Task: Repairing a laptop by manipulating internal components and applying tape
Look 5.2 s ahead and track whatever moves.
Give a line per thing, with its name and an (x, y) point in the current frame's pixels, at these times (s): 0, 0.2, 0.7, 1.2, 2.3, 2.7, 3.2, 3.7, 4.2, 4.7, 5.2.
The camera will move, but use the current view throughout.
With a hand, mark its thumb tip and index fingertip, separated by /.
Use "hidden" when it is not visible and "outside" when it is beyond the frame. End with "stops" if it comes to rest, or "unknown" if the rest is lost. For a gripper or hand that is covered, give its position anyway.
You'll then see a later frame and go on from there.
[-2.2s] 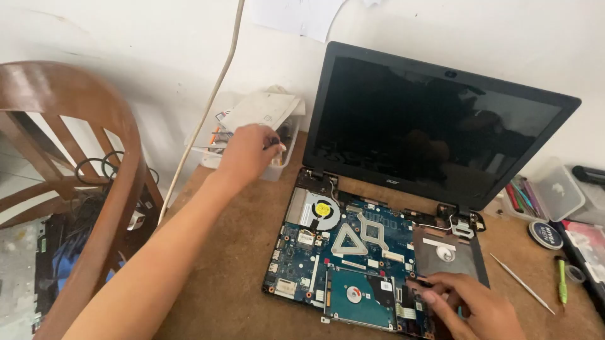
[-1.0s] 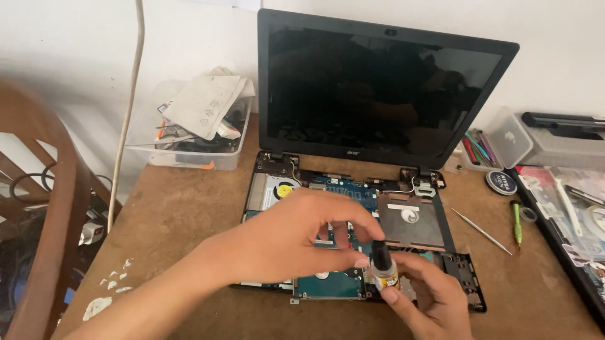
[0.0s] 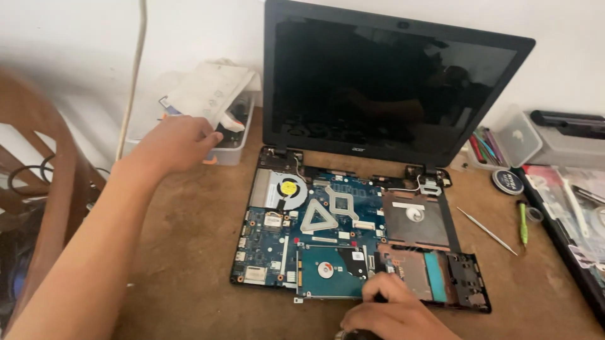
small round tin of screws: (507, 184) (507, 184) (507, 184) (504, 184) (328, 202) (322, 198) (324, 192) (321, 195) (319, 199) (334, 204) (341, 205)
dark blue Nivea Men tin lid: (509, 181) (509, 181) (509, 181) (504, 181) (337, 200) (328, 196) (376, 169) (343, 186) (342, 184) (455, 216) (390, 188)
left hand: (217, 135)/(199, 157) (224, 135)/(218, 141) (275, 159)/(273, 149) (280, 247)/(276, 225) (343, 238)/(340, 192) (333, 224)/(339, 193) (341, 222)/(340, 182) (342, 226)/(341, 183) (339, 225)/(338, 187) (344, 234)/(348, 190) (348, 237)/(352, 193)
right hand: (344, 331)/(343, 329) (345, 334)/(342, 330) outside/(358, 302) (487, 189)/(504, 183) (330, 215)/(345, 182) (324, 215)/(339, 186) (397, 178)/(378, 150) (331, 191)/(333, 187) (334, 185)/(334, 184) (438, 223)/(436, 224) (385, 194)/(384, 180)

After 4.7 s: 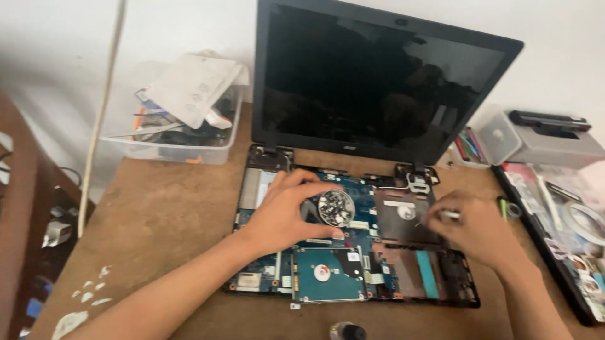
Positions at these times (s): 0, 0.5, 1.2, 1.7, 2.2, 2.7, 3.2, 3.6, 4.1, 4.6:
small round tin of screws: (335, 208) (340, 209) (326, 200) (330, 205) (415, 171) (472, 186) stops
dark blue Nivea Men tin lid: (448, 215) (389, 189) (327, 198) (331, 202) (417, 167) (474, 184) stops
tiny thin metal pin: (419, 224) hidden hidden hidden (418, 239) stops
left hand: (340, 236)/(342, 190) (345, 239)/(346, 194) (337, 226)/(338, 185) (326, 191)/(342, 185) (322, 187)/(333, 176) (336, 223)/(335, 210) (347, 329)/(324, 319) (330, 333)/(316, 333) (336, 331)/(323, 322) outside/(334, 323)
right hand: (428, 221)/(425, 222) (381, 194)/(378, 180) (332, 207)/(327, 199) (331, 204)/(329, 193) (421, 167)/(427, 156) (482, 166)/(487, 166) outside/(341, 326) outside/(338, 330) outside outside

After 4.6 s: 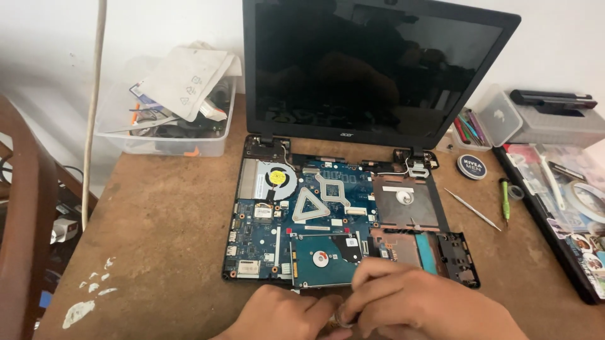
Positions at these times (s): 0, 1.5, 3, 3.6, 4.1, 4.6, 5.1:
small clear bottle with yellow label: (340, 318) (338, 211) (334, 209) (335, 203) (338, 208) (335, 206) (332, 206)
black bottle cap: hidden (353, 205) (336, 192) (340, 174) (343, 177) (339, 178) (336, 180)
left hand: (348, 326)/(332, 305) (342, 218)/(351, 213) (337, 209)/(339, 202) (336, 205)/(344, 193) (339, 209)/(345, 197) (336, 206)/(335, 205) (331, 205)/(339, 197)
right hand: (361, 333)/outside (363, 213)/(357, 205) (337, 185)/(337, 179) (335, 185)/(342, 172) (338, 189)/(339, 173) (340, 193)/(333, 154) (345, 187)/(330, 168)

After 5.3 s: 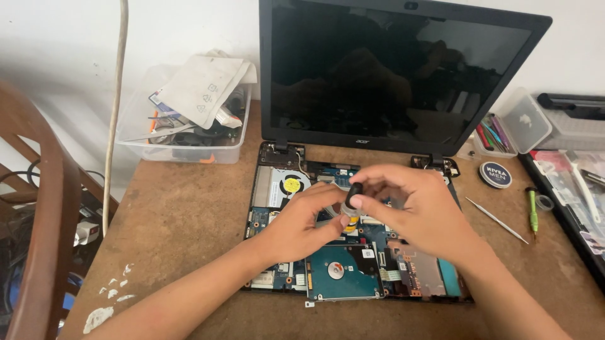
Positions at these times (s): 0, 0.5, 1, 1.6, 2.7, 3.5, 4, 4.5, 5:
black bottle cap: (354, 194) (391, 189) (426, 206) (448, 200) stops
left hand: (348, 217)/(351, 216) (348, 219)/(358, 212) (351, 216)/(354, 208) (353, 214)/(356, 201) (357, 222)/(366, 199) (350, 227)/(361, 203) (349, 224)/(362, 201) (354, 219)/(363, 191) (348, 218)/(357, 207)
right hand: (354, 204)/(352, 183) (394, 197)/(383, 184) (432, 215)/(420, 200) (447, 203)/(447, 181) (350, 209)/(361, 211) (357, 213)/(363, 219) (359, 214)/(367, 220) (361, 201)/(353, 199) (358, 202)/(360, 212)

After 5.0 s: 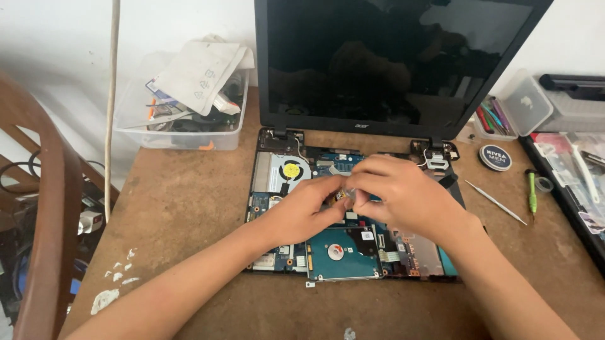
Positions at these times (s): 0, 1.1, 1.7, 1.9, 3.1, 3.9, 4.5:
small clear bottle with yellow label: (341, 195) (336, 194) (327, 202) (332, 191) (332, 190) stops
clear plastic dropper nozzle: (350, 193) (343, 191) (338, 192) (347, 188) (346, 187) (342, 186) (340, 183)
left hand: (348, 201)/(357, 190) (345, 198)/(347, 204) (339, 196)/(345, 207) (338, 197)/(347, 187) (342, 197)/(346, 185) (338, 189)/(344, 191) (333, 184)/(351, 187)
right hand: (357, 184)/(358, 194) (347, 188)/(342, 190) (346, 188)/(337, 188) (355, 183)/(350, 182) (356, 182)/(348, 183) (357, 180)/(348, 180) (353, 181)/(345, 176)

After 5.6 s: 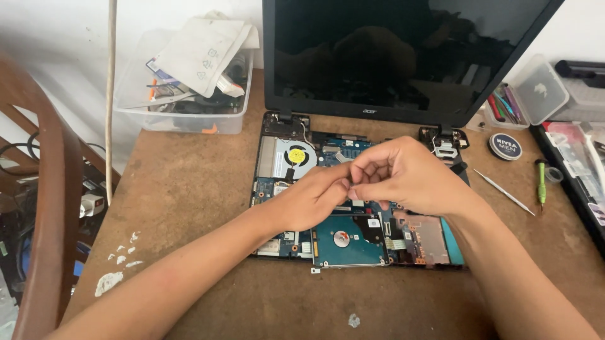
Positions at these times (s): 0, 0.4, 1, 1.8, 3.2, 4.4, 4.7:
small clear bottle with yellow label: hidden hidden (335, 192) (330, 185) (333, 186) (323, 175) (329, 169)
clear plastic dropper nozzle: hidden hidden hidden (340, 182) (341, 182) (423, 191) (415, 192)
left hand: (347, 176)/(356, 194) (343, 175)/(354, 196) (339, 172)/(350, 194) (334, 164)/(351, 186) (338, 171)/(349, 187) (328, 170)/(338, 176) (325, 182)/(339, 172)
right hand: (353, 196)/(352, 189) (352, 195)/(350, 190) (350, 187)/(344, 182) (351, 173)/(346, 181) (355, 179)/(339, 180) (420, 193)/(417, 186) (446, 190)/(443, 185)

